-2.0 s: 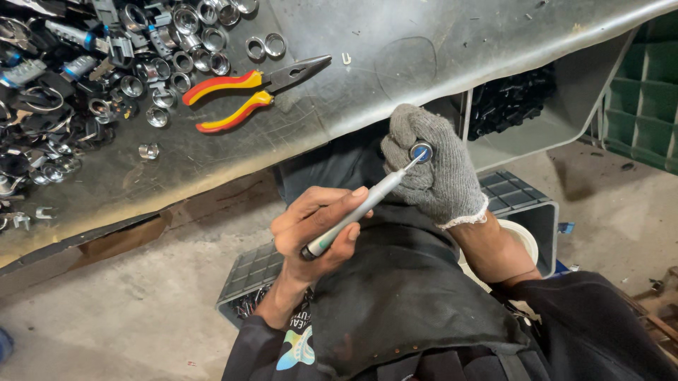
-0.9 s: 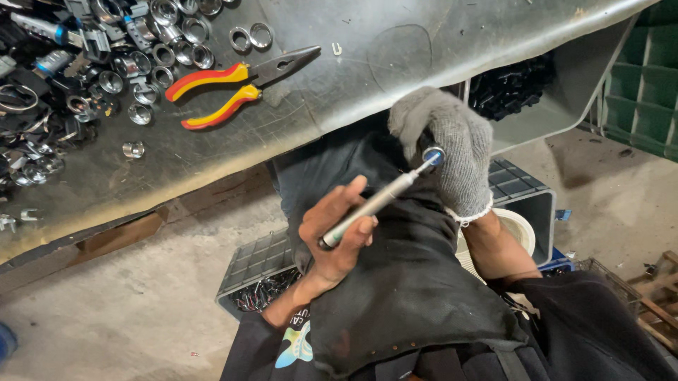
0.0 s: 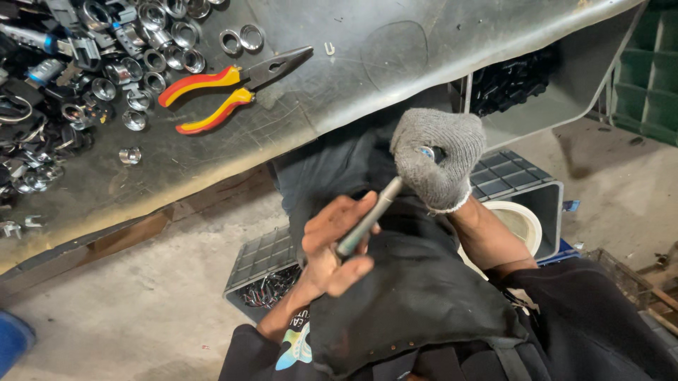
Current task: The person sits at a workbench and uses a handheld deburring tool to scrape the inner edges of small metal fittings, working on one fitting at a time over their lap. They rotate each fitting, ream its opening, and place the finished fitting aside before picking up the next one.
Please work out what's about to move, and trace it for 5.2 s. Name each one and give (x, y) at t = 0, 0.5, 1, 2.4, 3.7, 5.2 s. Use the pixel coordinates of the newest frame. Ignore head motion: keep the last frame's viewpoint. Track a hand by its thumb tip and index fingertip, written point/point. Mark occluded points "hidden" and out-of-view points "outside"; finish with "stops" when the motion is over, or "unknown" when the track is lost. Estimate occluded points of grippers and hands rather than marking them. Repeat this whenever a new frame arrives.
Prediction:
gray pen-shaped hand tool: (371, 217) (372, 220) (355, 243) (362, 213) (360, 230) (349, 203)
black cylindrical lock housing: (435, 155) (422, 175) (401, 188) hidden (396, 187) (382, 155)
chrome ring cap: (427, 153) (415, 175) (396, 187) (387, 168) (393, 186) (378, 153)
metal lock cylinder with blue end: (427, 152) hidden hidden (387, 168) (395, 187) (376, 153)
left hand: (373, 251)/(368, 195) (375, 230)/(377, 192) (362, 240)/(361, 208) (366, 216)/(360, 212) (374, 227)/(369, 211) (357, 207)/(355, 203)
right hand: (394, 152)/(399, 152) (381, 183)/(393, 177) (363, 196)/(374, 193) (346, 180)/(354, 180) (349, 186)/(374, 188) (343, 164)/(356, 167)

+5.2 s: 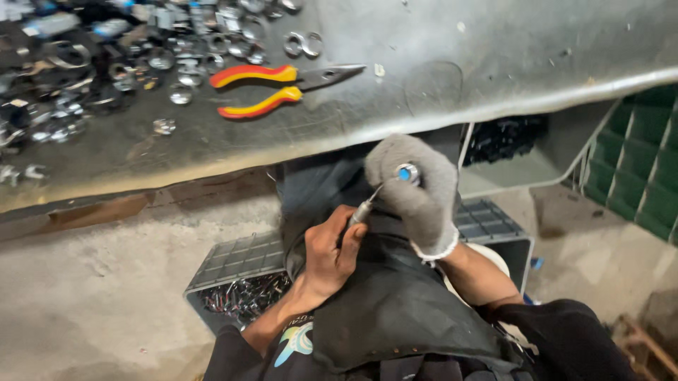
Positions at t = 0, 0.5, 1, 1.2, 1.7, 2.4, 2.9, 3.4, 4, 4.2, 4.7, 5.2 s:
gray pen-shaped hand tool: (357, 217) (316, 196) (302, 181) (322, 166) (343, 141) (306, 138) outside outside outside (260, 140) (325, 184) (316, 203)
black cylindrical lock housing: (410, 176) (415, 166) (420, 156) (422, 152) (423, 137) (417, 111) (392, 110) (392, 113) (415, 106) (429, 119) (415, 134) (407, 150)
metal lock cylinder with blue end: (405, 174) (411, 163) (418, 152) (420, 148) (422, 134) (399, 101) hidden hidden hidden (423, 116) (411, 129) (398, 150)
black-headed keys on ring: hidden hidden hidden hidden hidden hidden hidden outside outside (325, 153) (355, 162) (354, 180)
left hand: (365, 222)/(362, 218) (318, 202)/(322, 205) (310, 181)/(309, 175) (334, 166)/(324, 149) (357, 144)/(348, 124) (335, 124)/(324, 120) outside outside outside (334, 148)/(307, 121) (370, 173)/(366, 158) (364, 189)/(353, 175)
right hand: (374, 178)/(383, 183) (242, 35)/outside (402, 149)/(394, 157) (417, 152)/(403, 154) (407, 152)/(407, 127) (391, 115)/(411, 82) (370, 114)/(397, 82) (369, 116)/(395, 86) (400, 110)/(413, 84) (449, 115)/(434, 100) (442, 110)/(414, 112) (441, 118)/(408, 130)

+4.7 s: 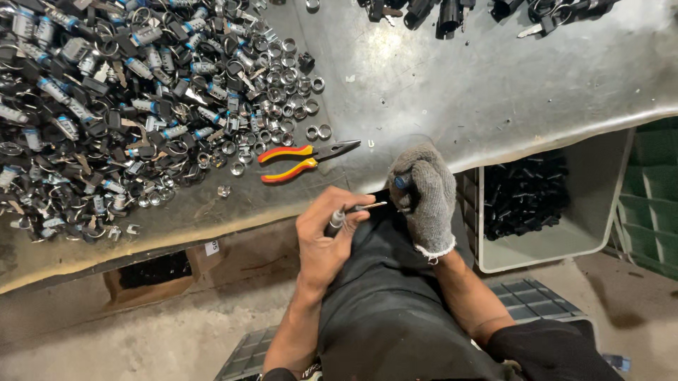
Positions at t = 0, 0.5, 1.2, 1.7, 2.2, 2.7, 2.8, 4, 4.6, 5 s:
gray pen-shaped hand tool: (335, 223) (328, 238) (349, 248) (360, 263) (366, 262) (359, 237) (362, 235) (324, 232) (330, 278) (341, 245)
black cylindrical lock housing: (404, 185) (397, 195) (395, 207) (392, 220) (384, 227) (413, 217) (408, 209) (397, 229) (404, 257) (417, 260)
metal lock cylinder with blue end: (400, 182) (390, 196) hidden hidden hidden hidden hidden (396, 228) (403, 256) hidden
black-headed keys on ring: (358, 207) (358, 221) (367, 224) (371, 232) (373, 237) hidden hidden hidden hidden hidden
left hand: (369, 213)/(365, 202) (365, 225)/(355, 215) (362, 231)/(362, 212) (364, 248)/(366, 225) (365, 253)/(372, 225) (391, 240)/(376, 223) (393, 246)/(380, 223) (326, 259)/(320, 222) (354, 282)/(350, 261) (348, 255)/(362, 237)
right hand: (420, 165)/(402, 170) (417, 169)/(396, 181) (389, 184)/(390, 184) (388, 206)/(389, 203) (388, 201)/(384, 215) (390, 201)/(389, 203) (382, 207)/(386, 196) (384, 243)/(376, 208) (395, 277)/(382, 245) (399, 283)/(393, 248)

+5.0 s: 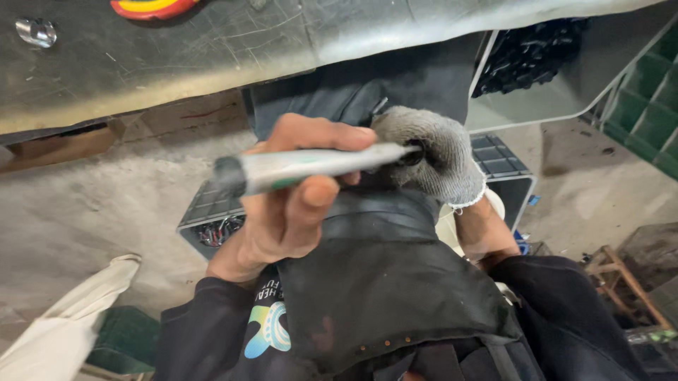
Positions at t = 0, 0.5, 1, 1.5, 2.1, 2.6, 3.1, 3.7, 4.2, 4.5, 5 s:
gray pen-shaped hand tool: (309, 165) (359, 153) (362, 171) (371, 180) (363, 200) (350, 220) (366, 181) (324, 234) (209, 243) (344, 174) (367, 162)
black cylindrical lock housing: (413, 153) (425, 149) (423, 149) (435, 164) (445, 177) (440, 168) hidden hidden (427, 161) (420, 136) (436, 136)
left hand: (324, 196)/(345, 141) (403, 163)/(382, 153) (383, 172)/(385, 162) (395, 175)/(369, 166) (393, 198)/(378, 182) (390, 212)/(370, 188) (388, 195)/(366, 178) (368, 216)/(352, 195) (282, 221)/(305, 194) (369, 164)/(360, 142) (394, 156)/(379, 133)
right hand: (385, 182)/(382, 131) (402, 151)/(403, 125) (412, 156)/(404, 127) (399, 177)/(398, 157) (414, 172)/(415, 153) (417, 174)/(418, 156) (376, 185)/(377, 166) (393, 188)/(399, 174) (429, 146)/(410, 153) (443, 117)/(440, 133) (426, 133)/(425, 122)

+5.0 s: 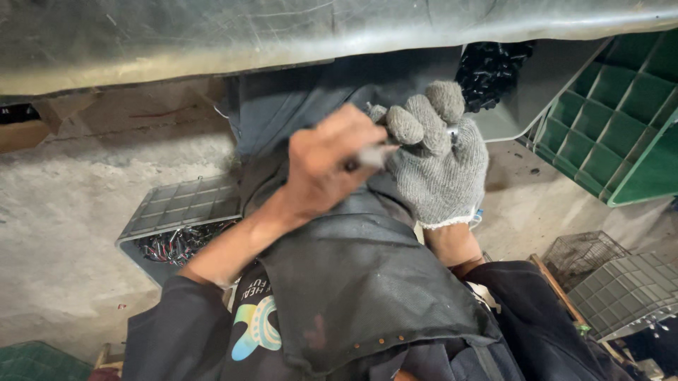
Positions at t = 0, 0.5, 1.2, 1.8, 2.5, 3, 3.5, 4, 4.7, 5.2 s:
gray pen-shaped hand tool: (369, 159) (379, 197) (351, 199) (171, 251) (373, 150) (388, 108) (388, 103) (376, 123) (376, 144) (379, 149)
black cylindrical lock housing: (440, 134) (433, 151) (391, 153) (362, 173) (405, 170) (422, 159) (424, 161) hidden hidden hidden
left hand: (394, 154)/(383, 130) (392, 176)/(391, 158) (365, 174)/(356, 165) (76, 300)/(225, 251) (307, 175)/(397, 189) (368, 97)/(401, 138) (369, 96)/(398, 137) (331, 120)/(384, 149) (324, 149)/(352, 192) (364, 173)/(365, 193)
right hand: (431, 131)/(429, 121) (446, 129)/(443, 128) (414, 143)/(403, 130) (346, 188)/(341, 151) (383, 190)/(377, 149) (405, 160)/(406, 137) (404, 166)/(410, 141) (407, 172)/(409, 148) (367, 168)/(354, 142) (389, 163)/(371, 141)

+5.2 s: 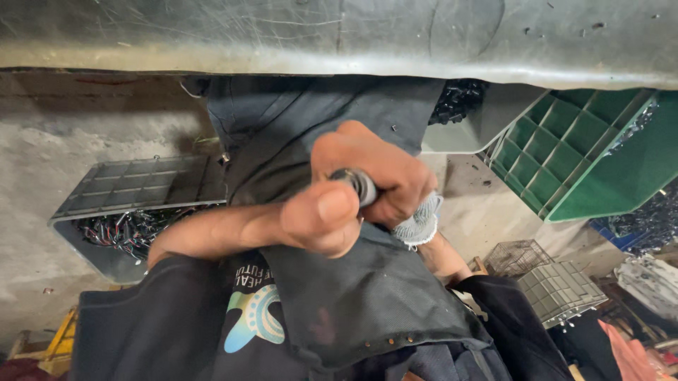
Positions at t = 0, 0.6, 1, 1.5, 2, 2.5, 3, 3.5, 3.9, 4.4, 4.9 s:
gray pen-shaped hand tool: (356, 187) (369, 162) (326, 176) (250, 201) (345, 150) (357, 81) (343, 75) (363, 85) (344, 95) (352, 91) (344, 98)
black cylindrical lock housing: hidden (376, 218) (395, 188) (417, 153) (490, 62) (483, 57) (563, 114) hidden hidden hidden hidden
metal lock cylinder with blue end: hidden hidden hidden hidden (440, 96) (426, 72) (414, 68) (431, 88) (408, 96) (424, 93) (419, 97)
black-headed keys on ring: hidden hidden hidden hidden (412, 108) (391, 74) (393, 77) (390, 90) (388, 101) (401, 98) (398, 101)
left hand: (341, 216)/(338, 223) (380, 149)/(355, 192) (408, 223)/(383, 245) (215, 230)/(284, 231) (395, 129)/(391, 105) (403, 84)/(388, 68) (401, 90)/(395, 73) (421, 107)/(413, 86) (400, 112)/(393, 91) (409, 113)/(405, 94) (405, 117)/(400, 97)
right hand: (361, 187)/(345, 161) (387, 199)/(353, 177) (384, 214)/(349, 191) (446, 144)/(393, 140) (517, 84)/(482, 46) (523, 70)/(506, 7) (598, 139)/(567, 94) (551, 114)/(550, 97) (546, 98)/(545, 84) (480, 120)/(494, 101) (467, 143)/(501, 99)

